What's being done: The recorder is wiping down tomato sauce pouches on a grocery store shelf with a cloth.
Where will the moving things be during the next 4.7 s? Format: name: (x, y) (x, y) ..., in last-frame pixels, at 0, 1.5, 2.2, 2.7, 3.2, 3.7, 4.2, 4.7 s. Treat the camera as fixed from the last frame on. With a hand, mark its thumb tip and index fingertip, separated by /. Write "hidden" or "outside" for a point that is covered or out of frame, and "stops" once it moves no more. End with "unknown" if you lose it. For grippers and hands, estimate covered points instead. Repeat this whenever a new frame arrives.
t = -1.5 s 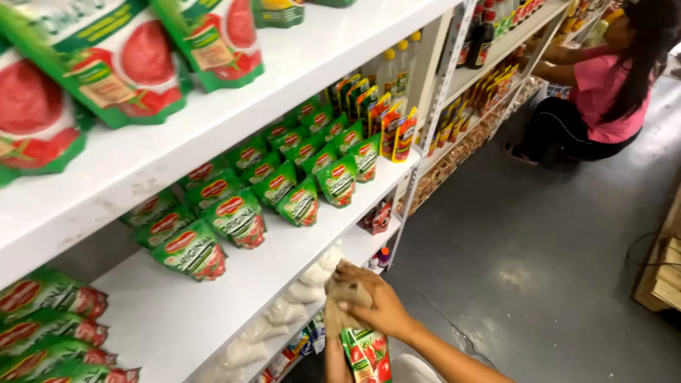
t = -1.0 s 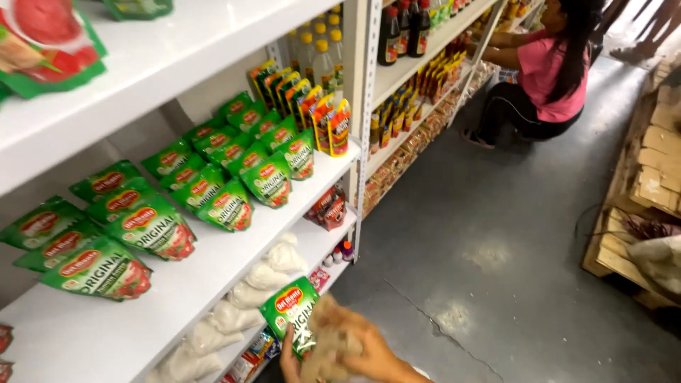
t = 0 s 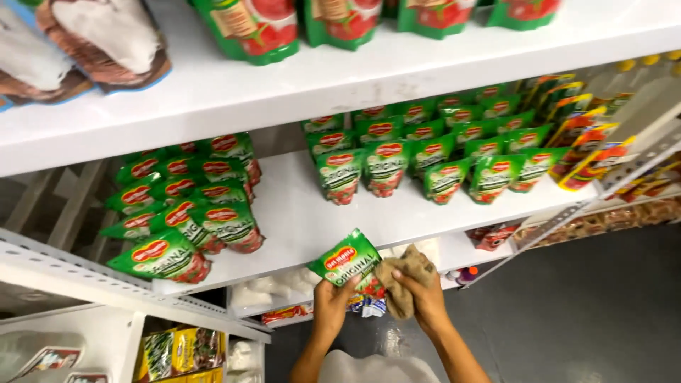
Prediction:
tan cleaning cloth: (402, 279) (368, 236) (371, 237) (313, 224) (272, 229) (291, 257) (334, 223) (398, 242)
green tomato sauce pouch: (351, 266) hidden (275, 142) stops
green tomato sauce pouch: (229, 226) (229, 226) (229, 226) (232, 218) (248, 218) (291, 206) (338, 253) (384, 193)
left hand: (356, 280)/(355, 275) (300, 174)/(285, 171) (303, 209)/(294, 192) (243, 227)/(199, 214) (262, 243)/(242, 234) (287, 220)/(308, 218) (326, 237)/(338, 233) (374, 209)/(375, 211)
right hand: (398, 275)/(403, 262) (367, 240)/(372, 226) (369, 239)/(375, 226) (301, 235)/(314, 210) (261, 228)/(267, 212) (290, 275)/(285, 232) (336, 231)/(332, 209) (385, 240)/(393, 214)

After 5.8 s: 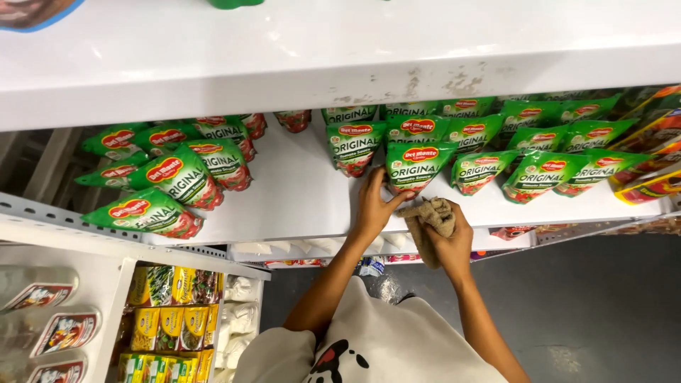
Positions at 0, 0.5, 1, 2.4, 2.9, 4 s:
tan cleaning cloth: (429, 224) (363, 245) (232, 157) (373, 283) (398, 282) (456, 254)
green tomato sauce pouch: (415, 168) (428, 163) stops
green tomato sauce pouch: (222, 164) (222, 164) (212, 122) (383, 199) (401, 205) (391, 224)
left hand: (412, 193)/(390, 165) (271, 194)/(274, 183) (236, 236)/(240, 227) (369, 259)/(378, 220) (366, 235)/(395, 233) (380, 248)/(373, 224)
right hand: (423, 226)/(436, 200) (362, 254)/(367, 226) (223, 159)/(234, 123) (363, 305)/(354, 262) (394, 274)/(417, 226) (468, 236)/(485, 227)

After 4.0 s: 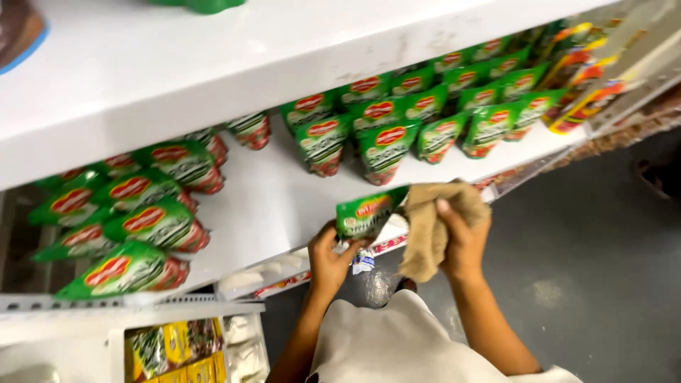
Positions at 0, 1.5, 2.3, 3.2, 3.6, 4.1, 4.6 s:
tan cleaning cloth: (434, 221) (351, 266) (365, 302) (666, 381) outside (563, 313) (505, 285)
green tomato sauce pouch: (368, 216) (316, 152) stops
green tomato sauce pouch: (183, 165) (162, 162) (357, 275) outside outside (469, 332) (427, 283)
left hand: (365, 242)/(351, 222) (201, 173)/(176, 138) (354, 273)/(360, 256) outside outside (469, 315)/(487, 307) (414, 303)/(426, 286)
right hand: (439, 201)/(450, 190) (339, 257)/(343, 237) (370, 293)/(366, 272) (666, 374)/outside outside (561, 307)/(612, 296) (521, 279)/(536, 259)

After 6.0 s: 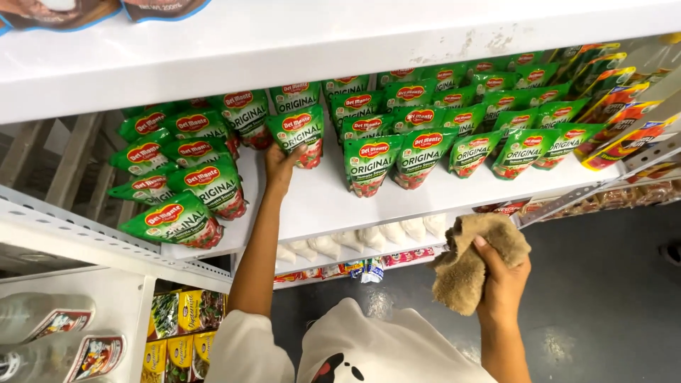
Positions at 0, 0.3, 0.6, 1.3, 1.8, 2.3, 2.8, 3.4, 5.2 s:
tan cleaning cloth: (473, 259) (477, 263) (474, 267) (454, 270) (426, 278) (455, 275) (501, 323) (586, 382) (547, 349)
green tomato sauce pouch: (299, 135) (306, 133) (305, 128) (313, 115) stops
green tomato sauce pouch: (246, 117) (246, 117) (246, 117) (251, 106) (248, 108) (349, 163) (640, 319) (604, 344) hidden
left hand: (304, 148)/(298, 137) (313, 156)/(302, 145) (313, 151)/(302, 138) (257, 114)/(240, 95) (225, 82)/(231, 81) (267, 152)/(276, 128) (531, 293)/(560, 297) (531, 295)/(568, 323) unknown
right hand: (483, 244)/(494, 232) (486, 250)/(496, 238) (483, 253)/(493, 243) (459, 256)/(468, 243) (428, 263)/(432, 250) (453, 268)/(473, 247) (487, 315)/(511, 283) (588, 362)/(612, 361) (520, 361)/(539, 319)

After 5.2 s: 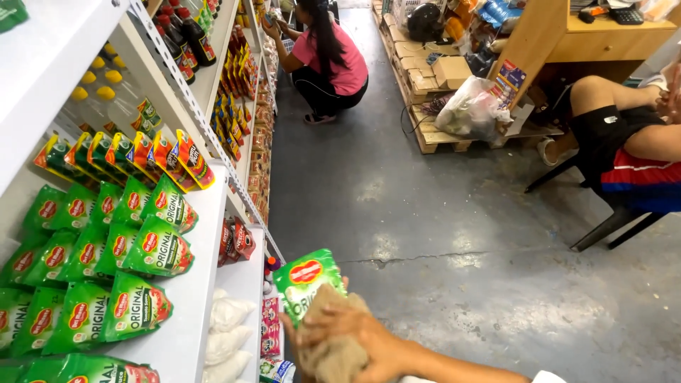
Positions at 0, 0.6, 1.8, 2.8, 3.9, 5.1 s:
tan cleaning cloth: (335, 338) (393, 296) (261, 372) outside outside (305, 312)
green tomato sauce pouch: hidden (354, 303) outside outside stops
green tomato sauce pouch: outside outside outside outside outside (324, 366)
right hand: (339, 373)/(312, 334) (381, 285)/(379, 272) outside/(240, 357) outside outside (298, 347)/(273, 308)

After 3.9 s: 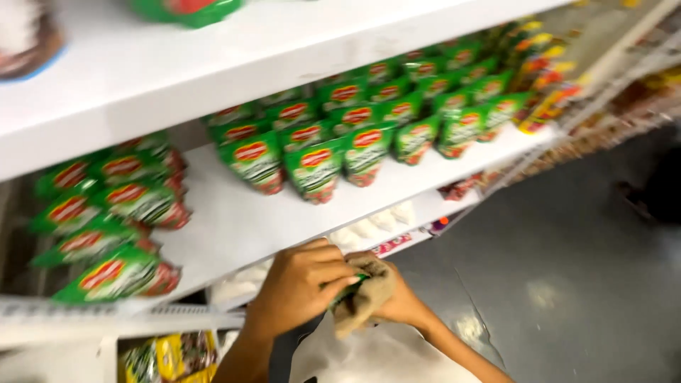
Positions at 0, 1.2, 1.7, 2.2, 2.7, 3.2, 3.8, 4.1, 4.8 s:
tan cleaning cloth: (364, 290) (511, 274) (478, 255) (429, 282) (484, 271) (463, 281) (393, 253) (383, 246) (382, 268)
green tomato sauce pouch: (349, 287) (443, 306) (436, 298) (430, 291) (424, 284) (408, 254) (327, 264) (256, 223) (256, 207)
left hand: (350, 281)/(349, 277) (427, 268)/(453, 266) unknown
right hand: (381, 272)/(386, 246) (480, 282)/(498, 244) (454, 262)/(472, 219) (435, 291)/(431, 258) (483, 259)/(492, 247) (458, 279)/(457, 255) (377, 259)/(391, 232) (370, 255)/(385, 229) (374, 269)/(382, 251)

